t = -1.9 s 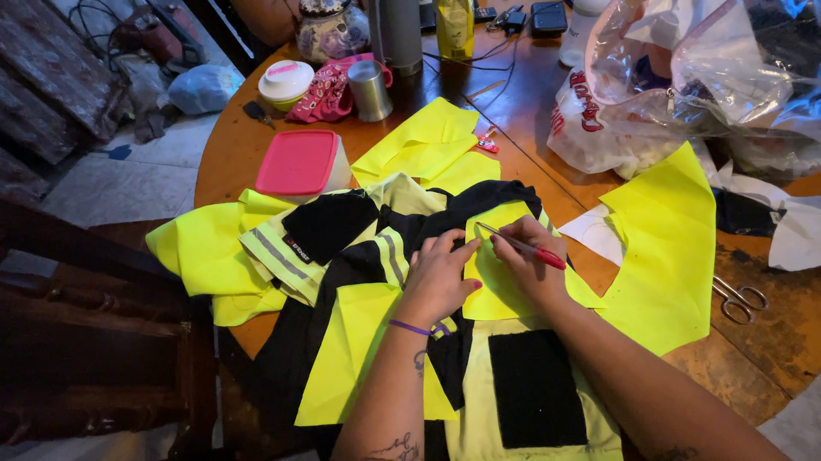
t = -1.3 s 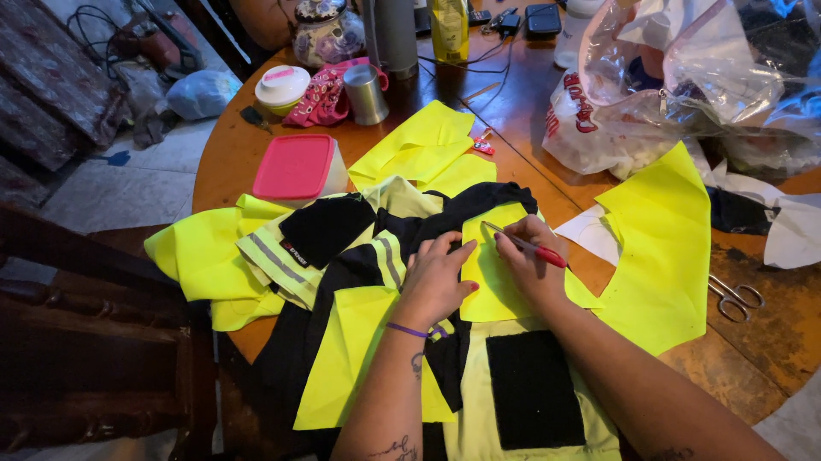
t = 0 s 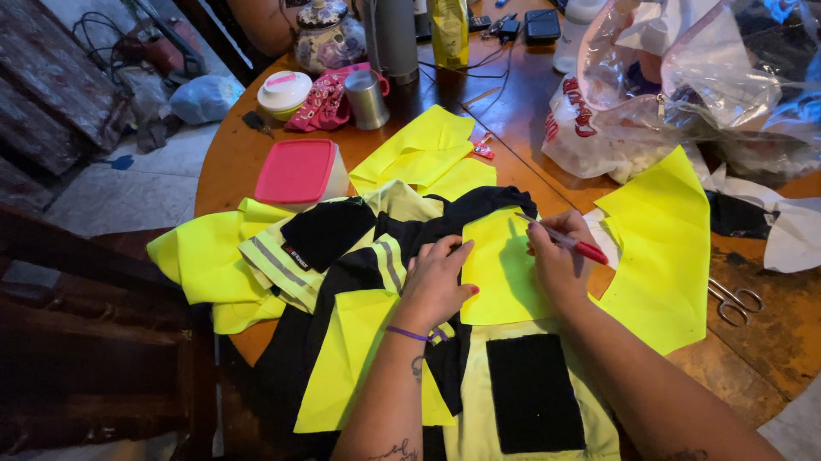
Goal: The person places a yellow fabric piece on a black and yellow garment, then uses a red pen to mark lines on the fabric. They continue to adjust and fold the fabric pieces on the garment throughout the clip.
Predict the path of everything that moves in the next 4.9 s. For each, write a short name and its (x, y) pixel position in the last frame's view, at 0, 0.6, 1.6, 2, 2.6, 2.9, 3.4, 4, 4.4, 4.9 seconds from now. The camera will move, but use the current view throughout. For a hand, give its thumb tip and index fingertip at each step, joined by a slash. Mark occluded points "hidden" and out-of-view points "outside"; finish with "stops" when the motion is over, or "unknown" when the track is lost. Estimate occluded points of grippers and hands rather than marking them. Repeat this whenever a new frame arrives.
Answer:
red pen: (562, 238) (521, 236) (522, 238) (532, 235) (516, 244) (514, 251) (518, 251) (512, 259) (505, 297) (485, 309)
yellow trapezoid fabric piece: (503, 268) (495, 271) (489, 269) (492, 270) (487, 270) (486, 271) (485, 269) (485, 265) (494, 261) (500, 261)
left hand: (475, 287)/(470, 243) (474, 286)/(460, 231) (470, 285)/(461, 238) (471, 291)/(468, 246) (475, 308)/(470, 251) (475, 311)/(472, 250) (473, 314)/(470, 251) (452, 313)/(467, 257) (444, 302)/(464, 253) (443, 303)/(462, 254)
right hand: (530, 224)/(538, 223) (491, 237)/(490, 229) (492, 248)/(488, 245) (499, 240)/(496, 243) (483, 244)/(484, 258) (481, 252)/(484, 267) (486, 253)/(490, 271) (479, 265)/(483, 281) (484, 300)/(485, 295) (482, 320)/(472, 310)

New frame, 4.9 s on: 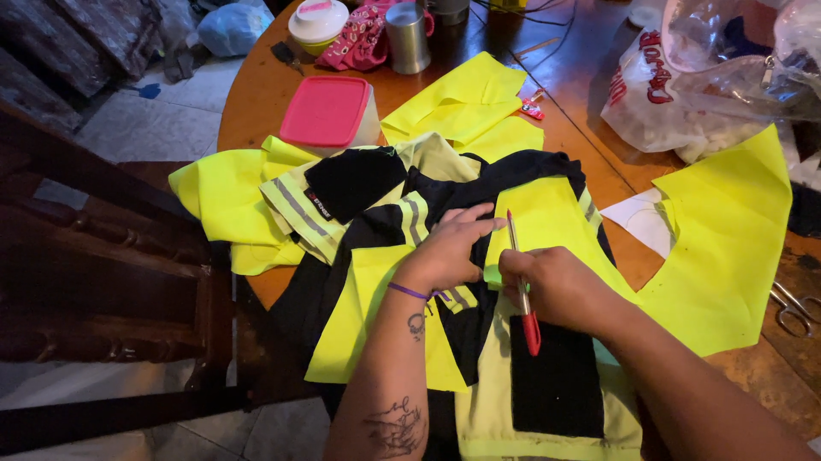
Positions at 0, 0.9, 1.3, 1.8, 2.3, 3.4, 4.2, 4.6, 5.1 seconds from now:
red pen: (522, 283) (589, 218) (634, 198) (560, 231) (554, 236) (548, 242) (575, 230) (777, 202) (675, 212)
yellow trapezoid fabric piece: (545, 234) (539, 242) (542, 241) (529, 233) (526, 231) (526, 225) (529, 239) (553, 244) (569, 246)
left hand: (475, 271)/(502, 222) (488, 286)/(505, 228) (488, 288)/(504, 230) (489, 287)/(505, 228) (489, 287)/(506, 228) (478, 283)/(503, 230) (476, 280)/(503, 228) (509, 248)/(517, 209) (590, 261)/(576, 212)
right hand: (517, 294)/(508, 283) (566, 215)/(546, 204) (610, 178)/(591, 178) (518, 236)/(521, 245) (514, 241)/(517, 252) (509, 252)/(514, 262) (537, 240)/(538, 242) (714, 192)/(708, 187) (625, 204)/(631, 202)

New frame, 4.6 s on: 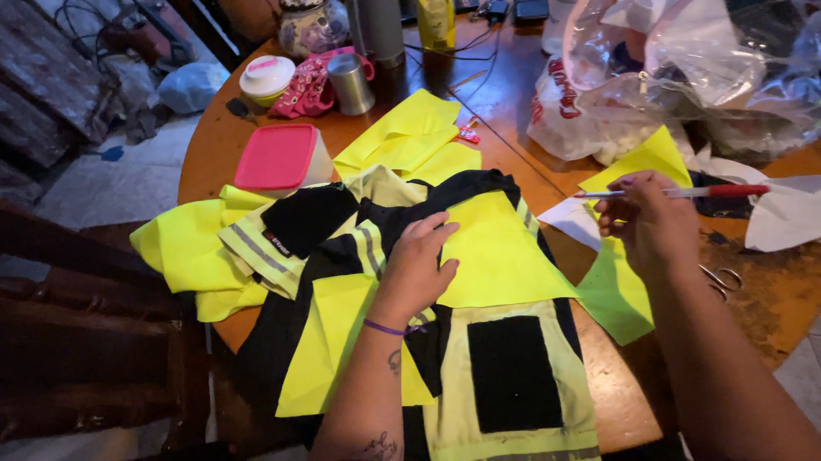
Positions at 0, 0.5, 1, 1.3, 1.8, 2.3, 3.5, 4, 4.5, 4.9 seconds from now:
red pen: (673, 192) (595, 211) (556, 222) (556, 223) (574, 222) (585, 222) (588, 228) stops
yellow trapezoid fabric piece: (496, 254) (512, 254) (514, 257) (516, 256) (514, 258) (514, 259) (515, 258) (514, 258) (516, 257) (505, 257)
left hand: (457, 263)/(460, 226) (531, 265)/(514, 222) (536, 265)/(516, 222) (535, 266)/(510, 220) (536, 267)/(507, 216) (536, 268)/(506, 216) (536, 269)/(506, 217) (536, 268)/(506, 217) (533, 273)/(507, 219) (501, 293)/(497, 241)
right hand: (624, 190)/(618, 186) (553, 210)/(559, 207) (533, 217)/(525, 206) (532, 218)/(525, 210) (546, 224)/(538, 225) (557, 223)/(549, 225) (562, 238)/(556, 244) (566, 241)/(558, 250) (575, 245)/(567, 250) (573, 252)/(558, 252)

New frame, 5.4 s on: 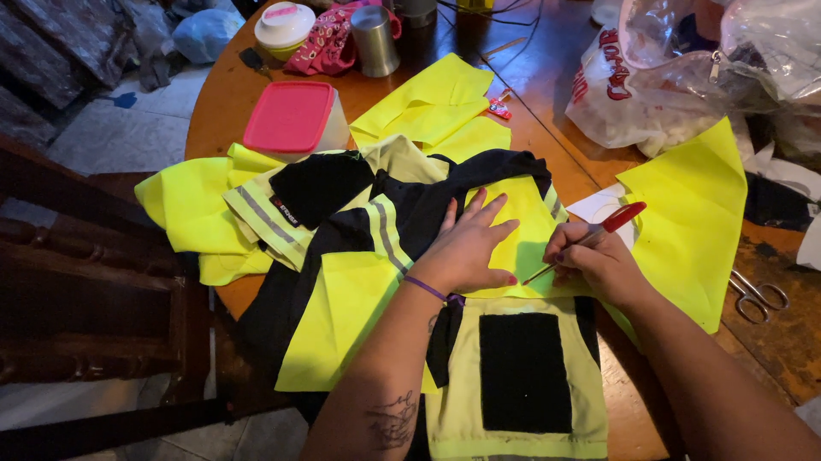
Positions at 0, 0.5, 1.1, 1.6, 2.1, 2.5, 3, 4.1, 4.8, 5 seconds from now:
red pen: (585, 242) (586, 239) (586, 237) (564, 249) (531, 267) (544, 261) (562, 252) (604, 236) (624, 229) (635, 226)
yellow trapezoid fabric piece: (525, 242) (524, 241) (515, 238) (514, 237) (515, 231) (511, 237) (509, 238) (517, 244) stops
left hand: (516, 277)/(517, 224) (515, 277)/(517, 224) (475, 284)/(506, 228) (473, 278)/(506, 234) stops
right hand: (563, 262)/(549, 262) (562, 258)/(550, 260) (565, 259)/(547, 260) (542, 267)/(525, 263) (503, 283)/(498, 277) (513, 278)/(512, 274) (531, 273)/(530, 268) (575, 254)/(575, 257) (594, 240)/(596, 249) (608, 235)/(608, 242)

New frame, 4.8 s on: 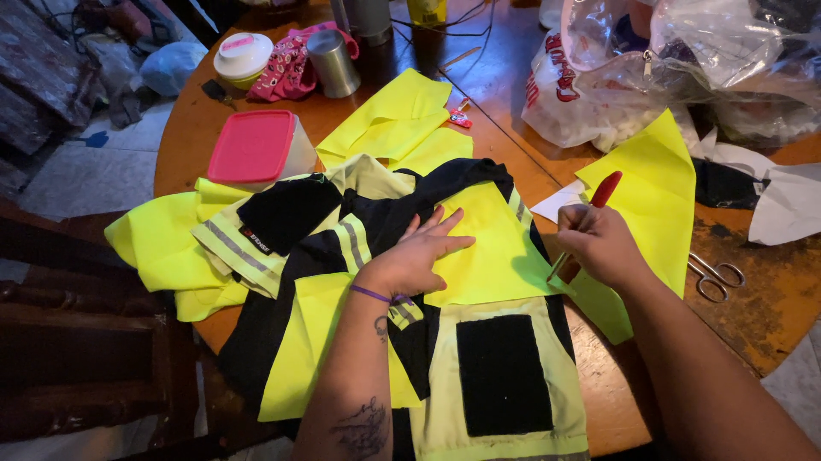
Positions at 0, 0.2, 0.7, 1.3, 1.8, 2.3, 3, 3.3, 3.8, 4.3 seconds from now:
red pen: (585, 225) (594, 221) (610, 211) (569, 243) (542, 266) (535, 266) (537, 255) (536, 255) (557, 248) (578, 239)
left hand: (442, 289)/(474, 244) (441, 287)/(473, 244) (488, 313)/(487, 291) (491, 310)/(483, 293) (479, 283)/(462, 293) (483, 283)/(464, 294) (472, 292)/(452, 274) (459, 292)/(439, 264) (432, 298)/(424, 278) (409, 293)/(428, 279)
right hand: (558, 239)/(560, 247) (570, 233)/(571, 239) (577, 226)/(573, 227) (543, 254)/(535, 245) (521, 288)/(527, 275) (516, 286)/(522, 270) (525, 283)/(524, 260) (523, 282)/(528, 259) (549, 277)/(547, 256) (574, 257)/(570, 248)

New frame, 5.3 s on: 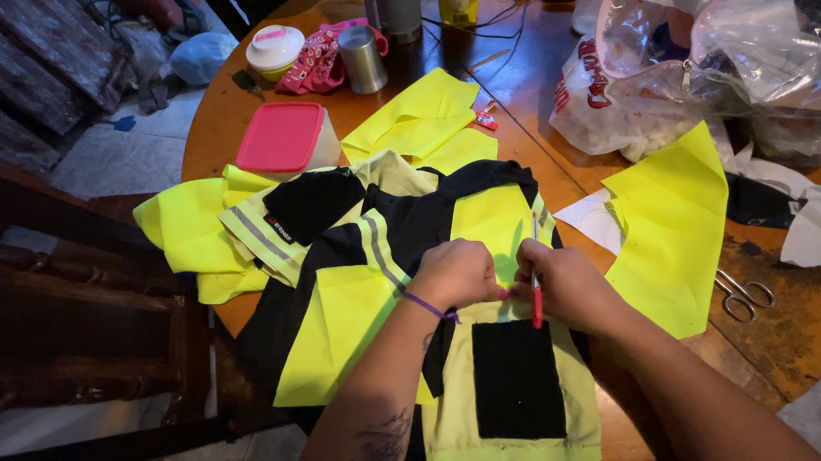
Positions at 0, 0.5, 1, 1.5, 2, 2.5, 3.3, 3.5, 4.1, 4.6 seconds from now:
red pen: (536, 270) (547, 252) (586, 243) (594, 252) (609, 267) (628, 286) stops
yellow trapezoid fabric piece: (500, 236) (498, 234) (494, 235) (491, 231) (486, 227) (488, 246) (516, 331) (507, 299) (480, 324) (483, 327)
creased yellow trapezoid fabric piece: (340, 333) (340, 333) (340, 333) (340, 333) (340, 333) (340, 333) (340, 333) (340, 333) (340, 333) (332, 315)
left hand: (503, 292)/(489, 294) (492, 292)/(462, 263) (462, 295)/(428, 267) (429, 282)/(428, 282) (442, 404)/(429, 392) (448, 414)/(435, 381) (465, 365)/(470, 354) (465, 386)/(464, 358) (359, 359)/(354, 326) (344, 370)/(346, 377)
right hand: (512, 292)/(523, 274) (532, 282)/(543, 251) (563, 277)/(572, 245) (579, 272)/(579, 250) (603, 283)/(586, 246) (543, 301)/(534, 274) (593, 389)/(590, 378) (587, 394)/(584, 378) (570, 431)/(564, 410) (573, 429)/(567, 405)

